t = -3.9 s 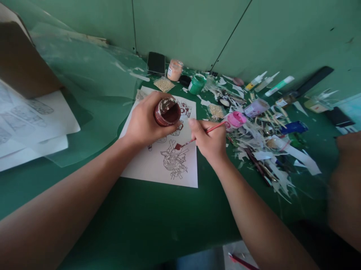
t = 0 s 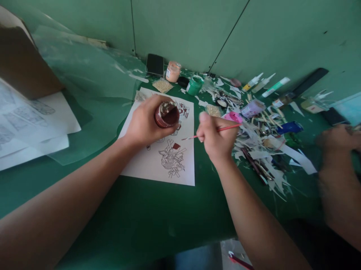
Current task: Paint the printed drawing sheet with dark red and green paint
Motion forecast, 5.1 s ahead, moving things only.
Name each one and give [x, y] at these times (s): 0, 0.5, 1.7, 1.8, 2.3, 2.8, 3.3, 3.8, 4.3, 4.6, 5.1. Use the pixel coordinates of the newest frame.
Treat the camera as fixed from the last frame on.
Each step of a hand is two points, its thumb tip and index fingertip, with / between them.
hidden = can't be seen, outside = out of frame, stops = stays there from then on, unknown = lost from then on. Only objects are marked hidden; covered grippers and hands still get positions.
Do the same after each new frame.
dark red paint jar: [167, 115] [174, 124] [167, 112] stops
thin red paintbrush: [210, 133] [216, 127] [198, 131] [199, 131] [199, 132] [198, 133] [197, 133] [198, 135] stops
left hand: [176, 125]/[172, 105] [176, 132]/[180, 115] [176, 123]/[171, 105] stops
right hand: [202, 113]/[199, 137] [214, 107]/[201, 128] [184, 118]/[194, 139] [186, 118]/[195, 138] [187, 119]/[199, 140] unknown

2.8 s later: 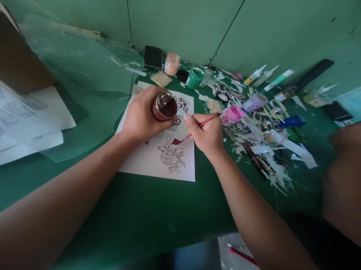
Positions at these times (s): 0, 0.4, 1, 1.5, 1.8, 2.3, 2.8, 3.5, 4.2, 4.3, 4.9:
thin red paintbrush: [197, 127] [196, 128] [197, 129] [198, 129] [200, 128] [200, 129] [206, 125] [218, 121] [197, 128] [196, 129] [196, 131]

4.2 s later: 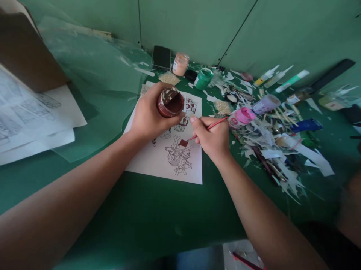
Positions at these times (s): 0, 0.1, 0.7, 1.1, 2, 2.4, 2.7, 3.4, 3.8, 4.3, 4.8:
right hand: [190, 116]/[195, 138] [190, 117]/[194, 138] [189, 120]/[197, 141] [189, 120]/[199, 141] [188, 121]/[200, 142] [190, 121]/[206, 141] [191, 119]/[205, 140] [191, 119]/[205, 140] stops

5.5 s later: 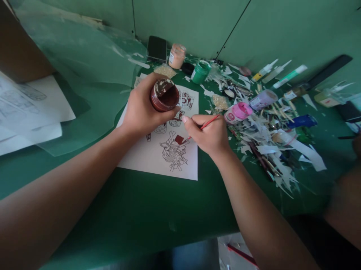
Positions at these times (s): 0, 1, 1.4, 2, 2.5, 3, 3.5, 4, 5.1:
dark red paint jar: [165, 95] [165, 96] [165, 96] [166, 96] [165, 96] [165, 96] [165, 96] [166, 96] [172, 110]
thin red paintbrush: [201, 128] [201, 128] [201, 129] [201, 130] [199, 131] [200, 131] [200, 130] [201, 130] [216, 118]
left hand: [176, 111]/[169, 85] [174, 111]/[169, 86] [175, 111]/[169, 86] [175, 111]/[169, 86] [175, 111]/[169, 87] [174, 111]/[169, 87] [176, 111]/[170, 87] [179, 111]/[170, 88] [177, 119]/[181, 99]
right hand: [185, 117]/[206, 134] [181, 115]/[189, 137] [180, 117]/[191, 139] [182, 119]/[197, 140] [180, 121]/[201, 139] [180, 121]/[201, 139] [180, 120]/[201, 139] [180, 120]/[202, 138] [216, 100]/[196, 119]

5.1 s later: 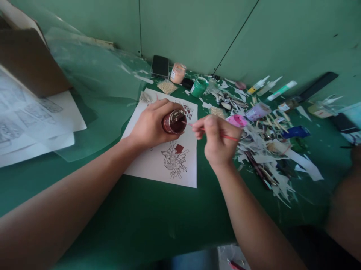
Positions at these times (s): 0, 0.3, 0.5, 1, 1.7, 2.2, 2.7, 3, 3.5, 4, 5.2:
dark red paint jar: [174, 122] [173, 118] [171, 113] stops
thin red paintbrush: [213, 132] [225, 133] [208, 137] [196, 141] [196, 142] [197, 142] [197, 143] [196, 144] [196, 143] [198, 142] [198, 140]
left hand: [179, 131]/[183, 113] [179, 129]/[179, 110] [178, 126]/[175, 105] stops
right hand: [213, 118]/[196, 132] [228, 112]/[210, 134] [200, 119]/[196, 143] [178, 130]/[183, 151] [178, 131]/[186, 152] [179, 130]/[188, 151] [178, 132]/[187, 152] [179, 133]/[192, 153] [179, 132]/[191, 152] [179, 131]/[191, 151] [180, 128]/[189, 149]

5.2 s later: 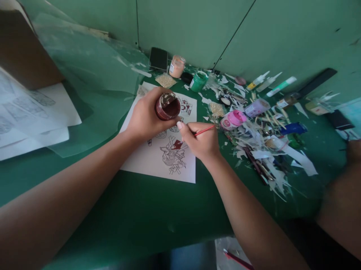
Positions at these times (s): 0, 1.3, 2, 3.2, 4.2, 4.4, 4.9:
dark red paint jar: [168, 106] [162, 95] [173, 112] [168, 105] stops
thin red paintbrush: [196, 134] [196, 133] [218, 120] [198, 132] [191, 135] stops
left hand: [177, 120]/[172, 99] [168, 107]/[164, 82] [175, 121]/[178, 100] [169, 116]/[171, 94] [171, 116]/[172, 95] [173, 115]/[171, 94] [171, 117]/[171, 94]
right hand: [178, 123]/[187, 143] [178, 123]/[195, 141] [222, 100]/[199, 118] [181, 118]/[183, 140] [176, 121]/[182, 143] stops

